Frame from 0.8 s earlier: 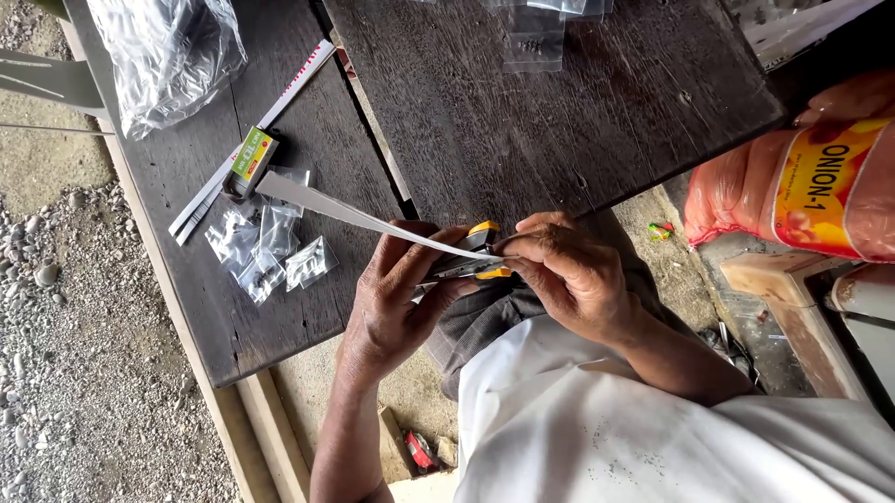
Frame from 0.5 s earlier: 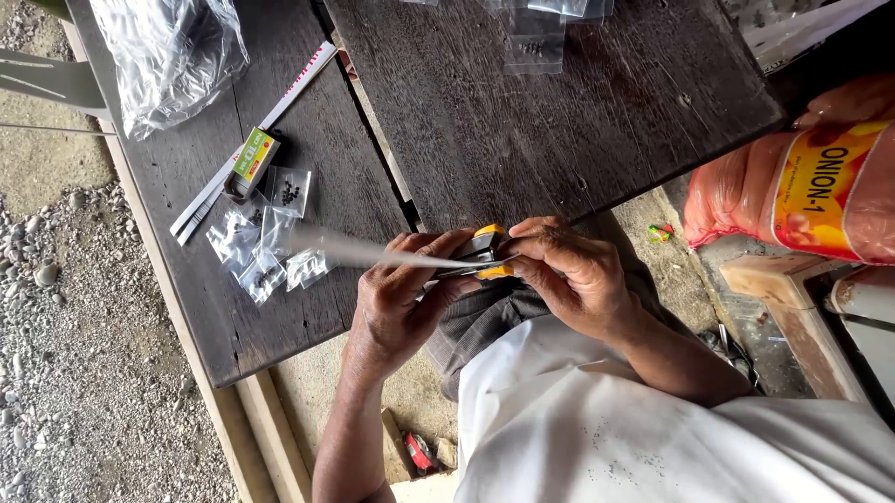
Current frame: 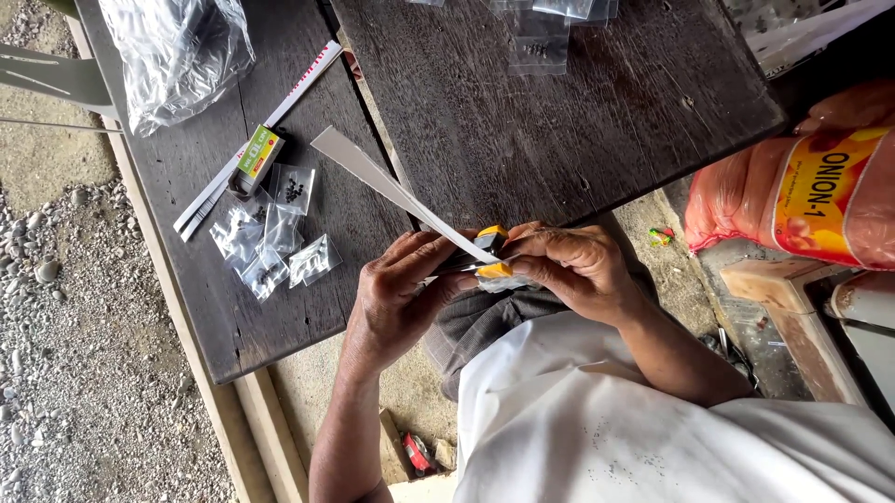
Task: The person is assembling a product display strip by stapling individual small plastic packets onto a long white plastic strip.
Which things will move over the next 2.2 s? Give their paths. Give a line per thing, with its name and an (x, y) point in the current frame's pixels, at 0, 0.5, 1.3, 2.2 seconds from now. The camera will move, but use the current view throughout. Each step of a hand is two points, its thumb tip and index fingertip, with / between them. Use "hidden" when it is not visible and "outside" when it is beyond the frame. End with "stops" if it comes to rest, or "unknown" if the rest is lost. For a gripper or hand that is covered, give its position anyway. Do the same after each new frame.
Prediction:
long white plastic strip: (406, 198) (409, 182) (430, 172) (490, 140)
yellow and metal stapler: (470, 258) (468, 257) (475, 244) (390, 227)
small clear plastic packet: (506, 282) (506, 284) (511, 275) (512, 255)
left hand: (475, 280)/(476, 234) (473, 275)/(469, 234) (486, 256)/(480, 233) (258, 251)/(251, 241)
right hand: (515, 260)/(503, 260) (513, 264)/(504, 262) (501, 256)/(497, 218) (518, 240)/(518, 234)

